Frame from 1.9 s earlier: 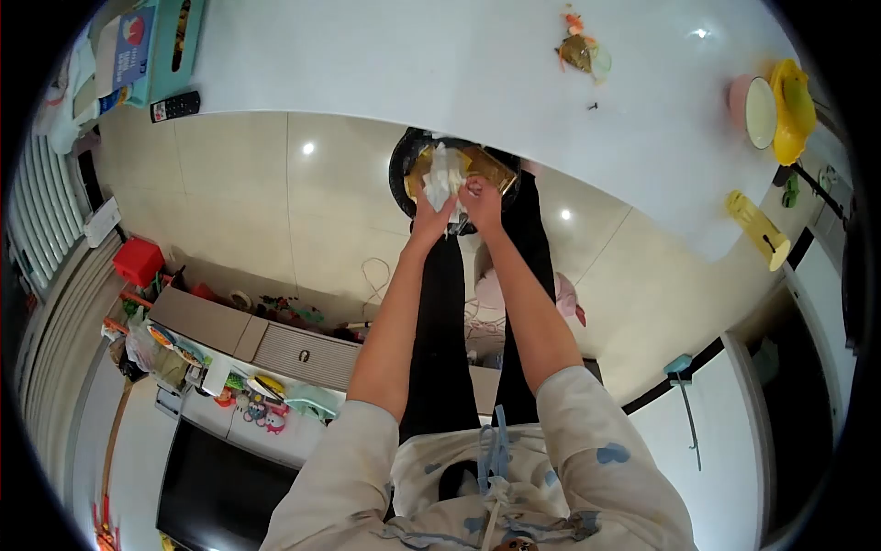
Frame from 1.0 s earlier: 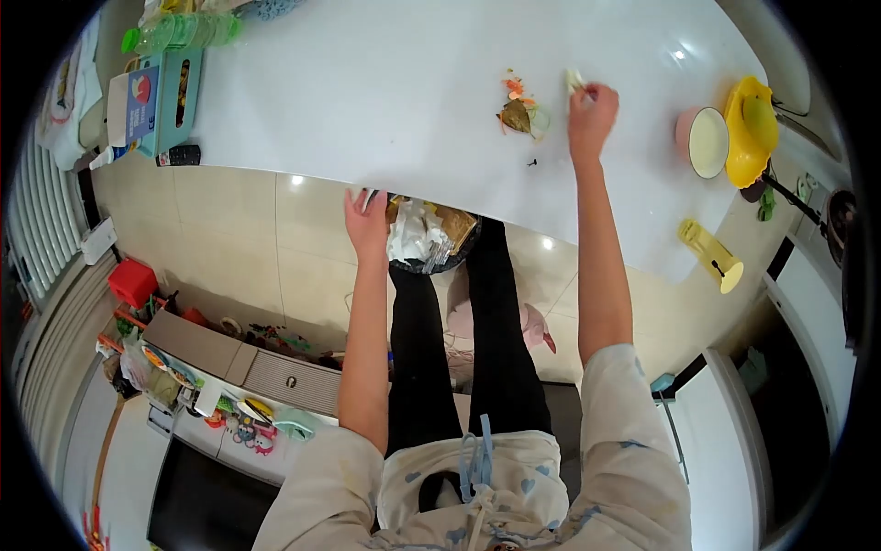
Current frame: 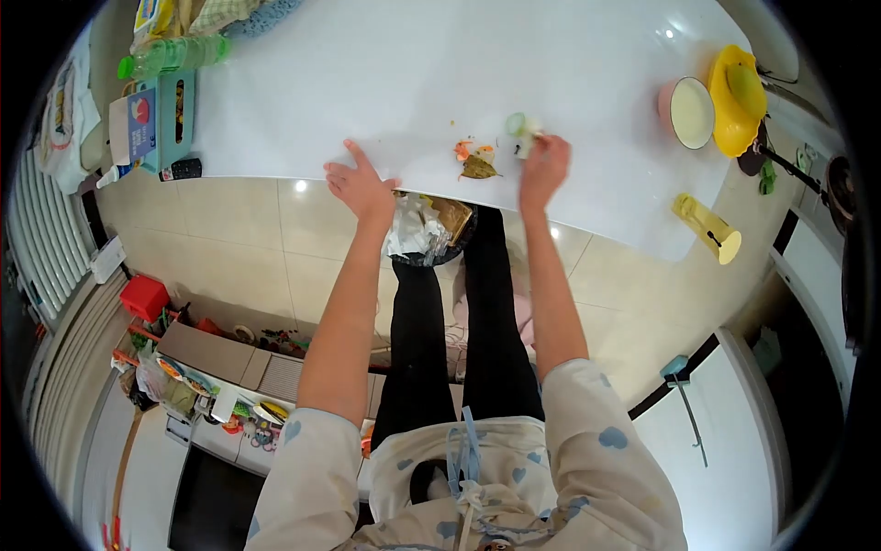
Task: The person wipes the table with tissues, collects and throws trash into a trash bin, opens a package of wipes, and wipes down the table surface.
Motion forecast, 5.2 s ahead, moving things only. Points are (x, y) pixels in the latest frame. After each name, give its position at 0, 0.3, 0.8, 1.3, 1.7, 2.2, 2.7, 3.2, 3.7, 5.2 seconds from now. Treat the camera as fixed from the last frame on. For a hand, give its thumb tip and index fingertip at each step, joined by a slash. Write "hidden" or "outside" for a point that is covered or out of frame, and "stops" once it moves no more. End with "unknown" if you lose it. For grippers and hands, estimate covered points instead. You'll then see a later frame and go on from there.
white wet wipe: (527, 136) (502, 118) (475, 119) (454, 93) (434, 59) (609, 10) (486, 105) (479, 67) (618, 57) (498, 113)
right hand: (538, 142)/(539, 138) (523, 124)/(523, 121) (492, 117)/(492, 112) (472, 83)/(466, 75) (450, 68)/(448, 59) (618, 18)/(618, 14) (509, 113)/(502, 106) (492, 76)/(491, 70) (621, 69)/(623, 61) (514, 126)/(508, 110)

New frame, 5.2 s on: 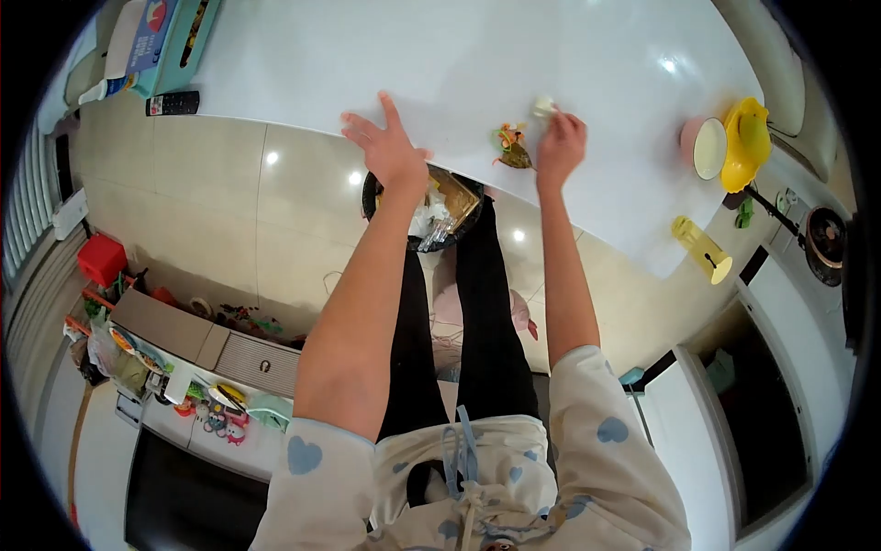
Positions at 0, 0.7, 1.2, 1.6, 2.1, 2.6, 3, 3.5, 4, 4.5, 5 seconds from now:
white wet wipe: (544, 107) (488, 131) (424, 207) (590, 127) (440, 244) (495, 206) (504, 176) (508, 179) (507, 182) (440, 219) (443, 263)
brown bay leaf: (515, 157) (515, 157) (515, 157) (515, 157) (515, 157) (515, 157) (515, 157) (533, 202) (537, 207) hidden hidden
left hand: (422, 154)/(383, 96) (373, 132)/(380, 93) (382, 139)/(379, 89) (385, 135)/(384, 85) (388, 193)/(395, 172) (479, 246)/(488, 242) (488, 238)/(498, 234) (474, 250)/(485, 246) (468, 247)/(478, 245) (424, 270)/(433, 266) (425, 287)/(431, 274)
right hand: (555, 124)/(554, 107) (506, 145)/(503, 129) (442, 216)/(431, 199) (592, 143)/(597, 133) (448, 247)/(452, 238) (506, 204)/(510, 203) (514, 173)/(519, 179) (515, 172)/(528, 175) (520, 183)/(520, 185) (448, 215)/(449, 214) (472, 250)/(444, 253)

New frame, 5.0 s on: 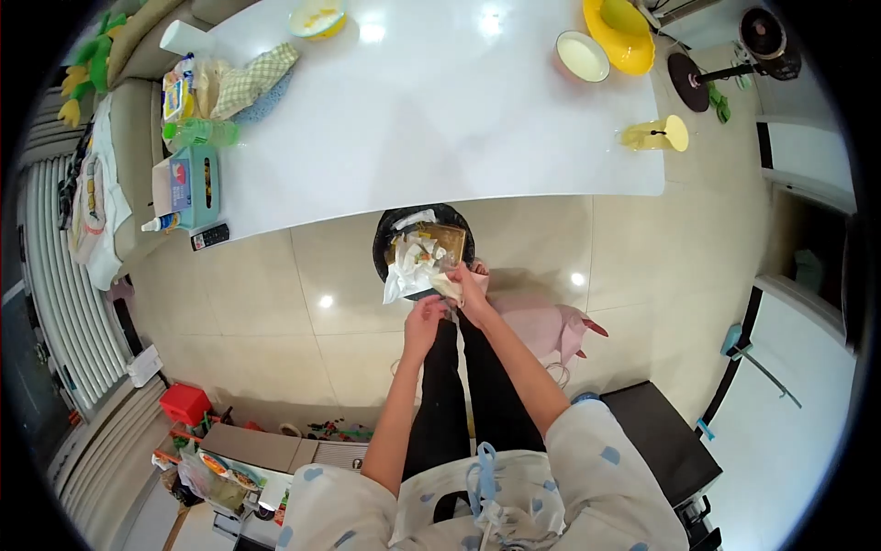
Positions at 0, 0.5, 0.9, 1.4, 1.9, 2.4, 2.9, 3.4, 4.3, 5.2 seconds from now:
white wet wipe: (446, 285) (430, 309) (426, 323) (427, 368) (438, 425) (399, 436) (389, 425) (408, 420) (402, 398) (407, 419)
left hand: (436, 308)/(439, 298) (428, 313)/(425, 304) (424, 334)/(422, 314) (422, 397)/(422, 369) (393, 434)/(393, 415) (377, 439)/(394, 427) (364, 416)/(375, 409) (392, 474)/(343, 396) (357, 412)/(364, 400) (378, 408)/(367, 388)
right hand: (463, 263)/(444, 277) (444, 309)/(440, 309) (439, 322)/(435, 321) (467, 359)/(451, 354) (489, 423)/(468, 404) (424, 447)/(418, 429) (423, 424)/(409, 420) (446, 393)/(431, 381) (447, 398)/(446, 381) (431, 419)/(424, 407)

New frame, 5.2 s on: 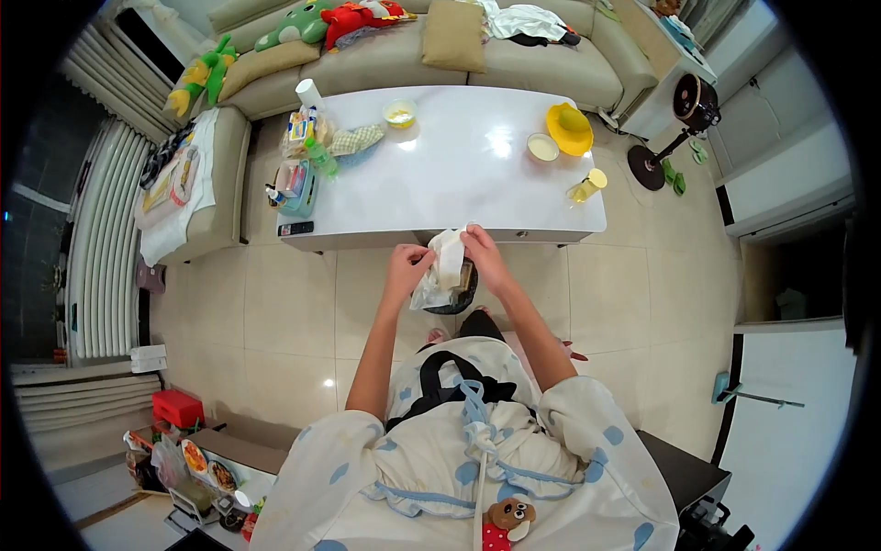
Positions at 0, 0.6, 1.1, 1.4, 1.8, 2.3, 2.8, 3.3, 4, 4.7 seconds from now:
white wet wipe: (447, 256) (443, 243) (439, 244) (463, 242) (502, 229) (551, 130) (524, 109) (515, 96) (481, 118) (453, 140)
left hand: (432, 253)/(426, 250) (394, 244)/(400, 244) (419, 249)/(416, 233) (445, 242)/(435, 239) (505, 246)/(504, 237) (505, 156)/(503, 135) (496, 146)/(490, 125) (496, 145)/(490, 124) (481, 153)/(484, 131) (446, 172)/(425, 154)
right hand: (463, 233)/(459, 233) (491, 230)/(485, 229) (464, 251)/(464, 240) (481, 233)/(490, 237) (501, 232)/(505, 235) (553, 130)/(553, 134) (518, 112)/(519, 105) (507, 102)/(509, 97) (484, 125)/(475, 117) (458, 145)/(448, 139)

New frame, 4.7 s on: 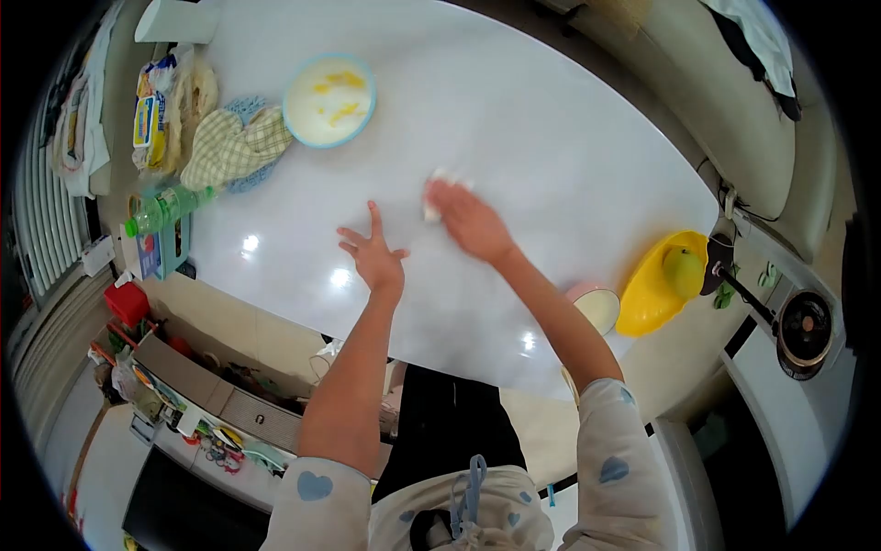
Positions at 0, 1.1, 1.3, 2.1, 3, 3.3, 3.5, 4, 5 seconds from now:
white wet wipe: (445, 194) (538, 208) (546, 196) (573, 185) (526, 208) (512, 168) (532, 203) (472, 116) (600, 146)
left hand: (398, 256)/(372, 202) (397, 255)/(369, 199) (399, 256)/(368, 200) (440, 258)/(434, 201) (440, 255)/(432, 198) (439, 258)/(435, 199) (442, 259)/(436, 199) stops
right hand: (448, 213)/(433, 190) (523, 223)/(536, 197) (519, 208)/(540, 183) (550, 202)/(568, 176) (525, 228)/(525, 197) (503, 190)/(509, 158) (526, 221)/(530, 191) (453, 147)/(456, 109) (565, 165)/(578, 133)

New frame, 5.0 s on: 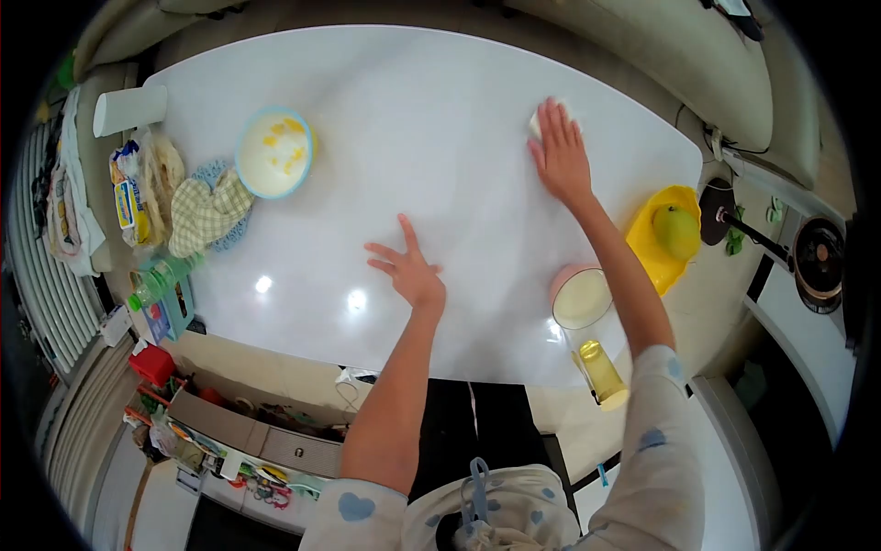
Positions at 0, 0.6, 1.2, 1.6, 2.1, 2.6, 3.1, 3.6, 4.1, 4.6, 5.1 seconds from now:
white wet wipe: (552, 121) (556, 191) (518, 346) (560, 324) (593, 312) (625, 306) (628, 266) (626, 235) (642, 194) (651, 173) (614, 289)
yellow leaf-shaped bowl with a mango: (665, 236) (665, 236) (665, 236) (665, 236) (665, 236) (646, 237) (627, 167) (603, 163) (590, 165) stops
left hand: (427, 274)/(401, 217) (426, 268)/(394, 214) (425, 263)/(391, 209) (418, 259)/(386, 209) (582, 244)/(594, 230) (622, 221)/(619, 202) (587, 162)/(582, 140) (561, 160)/(558, 140) (539, 139)/(528, 139) (505, 253)/(511, 196) (495, 245)/(511, 187)
right hand: (521, 150)/(526, 114) (527, 200)/(555, 177) (497, 357)/(513, 335) (543, 331)/(561, 312) (584, 321)/(599, 312) (612, 308)/(632, 306) (616, 279)/(635, 260) (617, 247)/(631, 225) (629, 204)/(642, 180) (644, 181)/(658, 162) (602, 291)/(623, 284)

